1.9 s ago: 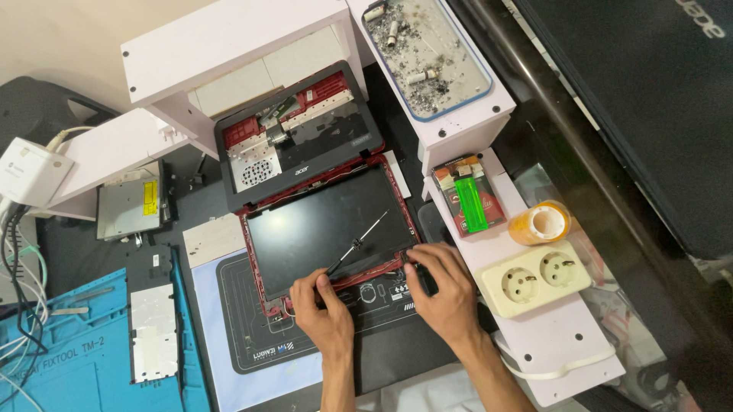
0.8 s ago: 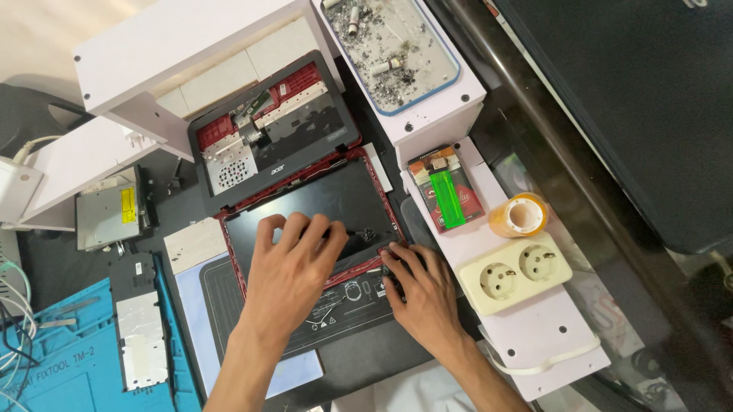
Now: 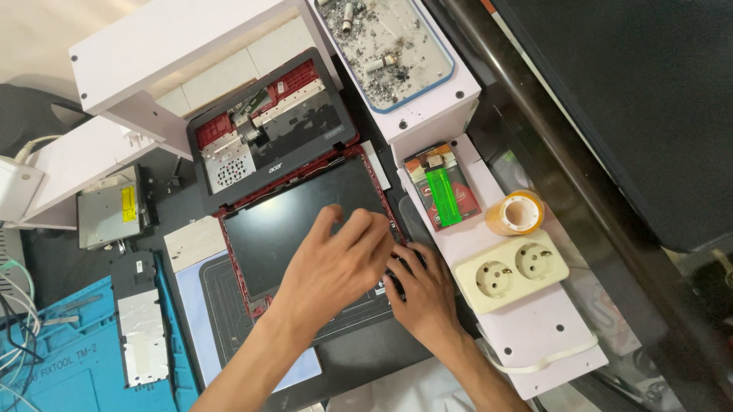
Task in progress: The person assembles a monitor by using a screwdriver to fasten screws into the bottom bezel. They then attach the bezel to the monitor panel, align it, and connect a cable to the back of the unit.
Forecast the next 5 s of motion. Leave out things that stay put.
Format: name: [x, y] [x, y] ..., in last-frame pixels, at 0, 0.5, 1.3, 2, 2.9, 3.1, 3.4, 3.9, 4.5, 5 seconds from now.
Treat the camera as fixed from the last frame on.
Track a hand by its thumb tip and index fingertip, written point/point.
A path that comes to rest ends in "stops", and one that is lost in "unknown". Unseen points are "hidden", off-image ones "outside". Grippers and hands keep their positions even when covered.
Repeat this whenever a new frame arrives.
black-handled screwdriver with magnet on shaft: hidden hidden hidden hidden [362, 230] [326, 233] [319, 256] [330, 263] [330, 262] [319, 254]
left hand: [364, 250]/[370, 236] [366, 244]/[365, 238] [382, 244]/[380, 234] [388, 246]/[387, 236] [338, 241]/[342, 226] [309, 231]/[295, 235] [294, 258]/[296, 261] [305, 263]/[309, 273] [309, 265]/[310, 270] [308, 267]/[305, 267]
right hand: [387, 280]/[388, 256] [389, 281]/[390, 257] [387, 283]/[391, 268] [394, 277]/[394, 270] [396, 278]/[383, 255] [392, 280]/[383, 257] [393, 272]/[411, 240] [398, 250]/[396, 243] [362, 257]/[384, 209] [348, 251]/[358, 204]

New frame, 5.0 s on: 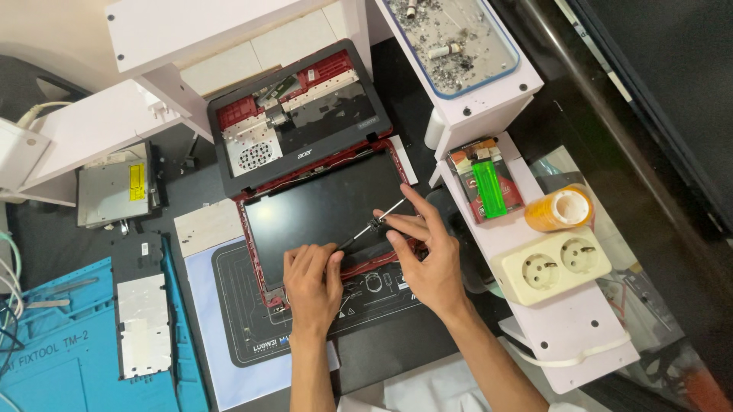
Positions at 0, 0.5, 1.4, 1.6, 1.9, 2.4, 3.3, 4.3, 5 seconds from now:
black-handled screwdriver with magnet on shaft: [356, 236] [312, 198] [300, 173] [297, 171] [300, 170] [299, 172] [300, 174] [304, 179] [291, 176]
left hand: [341, 249]/[337, 249] [291, 211]/[286, 211] [286, 187]/[269, 178] [283, 185]/[266, 171] [284, 183]/[266, 170] [282, 181]/[266, 172] [279, 180]/[266, 183] [290, 190]/[267, 191] [278, 188]/[255, 186]
right hand: [388, 233]/[405, 186] [357, 188]/[363, 143] [346, 171]/[334, 151] [345, 174]/[335, 148] [343, 175]/[337, 150] [345, 175]/[341, 150] [349, 173]/[345, 147] [355, 172]/[349, 154] [361, 142]/[364, 139]

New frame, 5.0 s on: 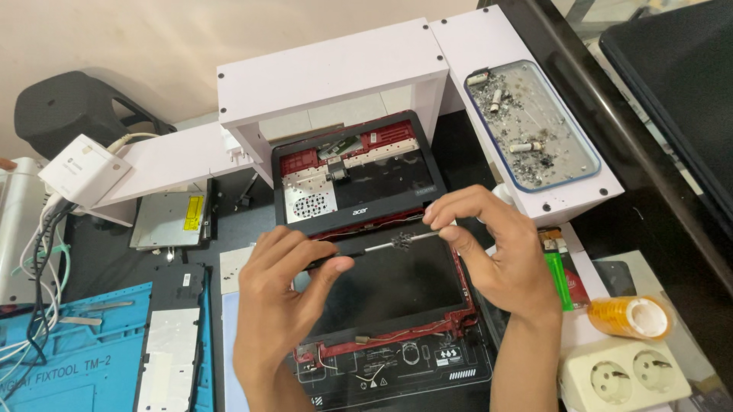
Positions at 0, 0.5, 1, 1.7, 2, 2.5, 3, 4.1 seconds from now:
black-handled screwdriver with magnet on shaft: [366, 250] [326, 254] [333, 248] [328, 253] [338, 256] [394, 271] [402, 269] [395, 263]
left hand: [352, 260]/[330, 254] [307, 265]/[286, 252] [317, 263]/[298, 246] [312, 266]/[300, 248] [322, 264]/[312, 252] [379, 275]/[368, 269] [388, 272]/[377, 268] [381, 267]/[368, 261]
right hand: [440, 228]/[445, 226] [435, 221]/[439, 211] [429, 225]/[436, 214] [419, 246]/[426, 211] [442, 286]/[443, 276] [458, 358]/[463, 345] [476, 339]/[474, 321] [469, 342]/[458, 331]

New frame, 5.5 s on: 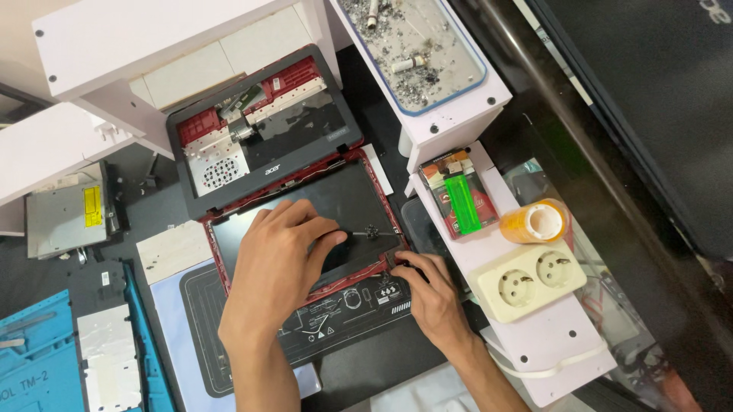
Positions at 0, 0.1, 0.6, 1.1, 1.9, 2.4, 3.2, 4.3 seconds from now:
black-handled screwdriver with magnet on shaft: [350, 233] [355, 232] [363, 224] [373, 220] hidden hidden hidden [318, 253]
left hand: [340, 237]/[333, 232] [346, 233]/[337, 228] [356, 225]/[347, 224] [370, 222]/[359, 223] [384, 241]/[381, 236] [408, 239]/[406, 228] [394, 243]/[393, 230] [296, 256]/[289, 253]

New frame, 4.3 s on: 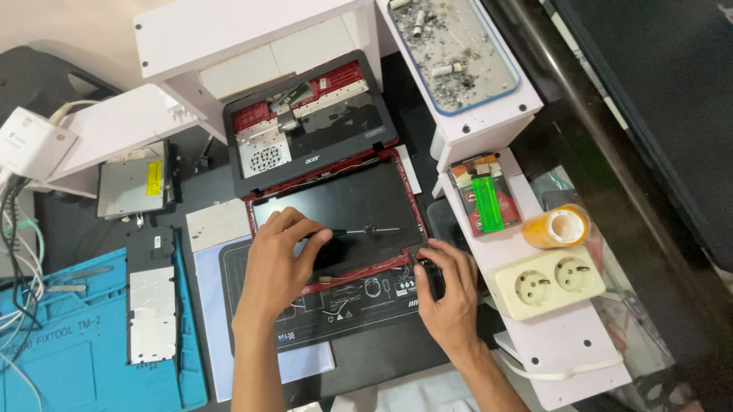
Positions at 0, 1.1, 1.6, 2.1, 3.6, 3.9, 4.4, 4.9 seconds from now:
black-handled screwdriver with magnet on shaft: [347, 232] [310, 187] [312, 183] [310, 181] [281, 185] [297, 188] [402, 232] [415, 231]
left hand: [327, 232]/[322, 229] [288, 188]/[284, 183] [288, 183]/[283, 182] [285, 179]/[280, 177] [256, 191]/[249, 183] [276, 193]/[270, 184] [400, 232]/[384, 238] [412, 237]/[401, 242]
right hand: [418, 267]/[424, 247] [345, 188]/[346, 171] [351, 186]/[349, 172] [357, 180]/[354, 172] [365, 171]/[374, 133] [396, 241]/[396, 232] [436, 268]/[437, 259] [440, 265]/[444, 256]

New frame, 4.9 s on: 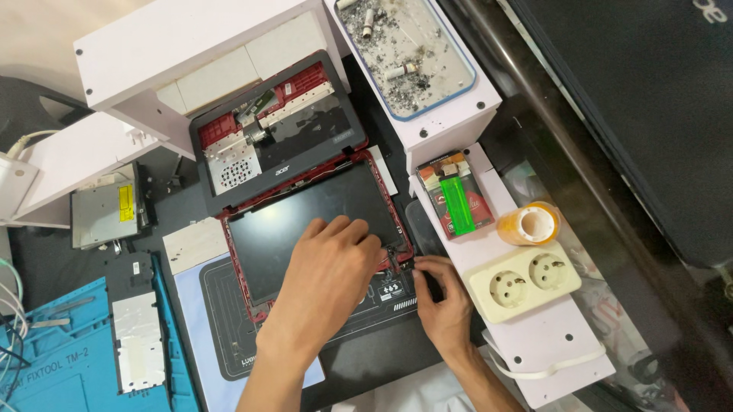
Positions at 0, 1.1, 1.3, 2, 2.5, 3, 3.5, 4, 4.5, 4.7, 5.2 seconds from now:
black-handled screwdriver with magnet on shaft: [379, 248] hidden hidden hidden [303, 258] [307, 260] [319, 266] [322, 273] [315, 268] [310, 261] [320, 270]
left hand: [377, 256]/[366, 262] [411, 275]/[410, 259] [408, 271]/[405, 260] [370, 274]/[372, 259] [281, 271]/[280, 271] [286, 275]/[286, 276] [304, 281]/[298, 279] [307, 284]/[300, 281] [296, 281]/[293, 281] [289, 278]/[292, 283] [337, 301]/[306, 278]
right hand: [417, 274]/[421, 264] [416, 280]/[424, 262] [416, 280]/[426, 271] [419, 275]/[422, 264] [419, 276]/[422, 265] [428, 293]/[424, 298] [406, 318]/[404, 324] [391, 314]/[388, 313] [393, 314]/[383, 305] [392, 316]/[383, 302] [401, 315]/[389, 309]

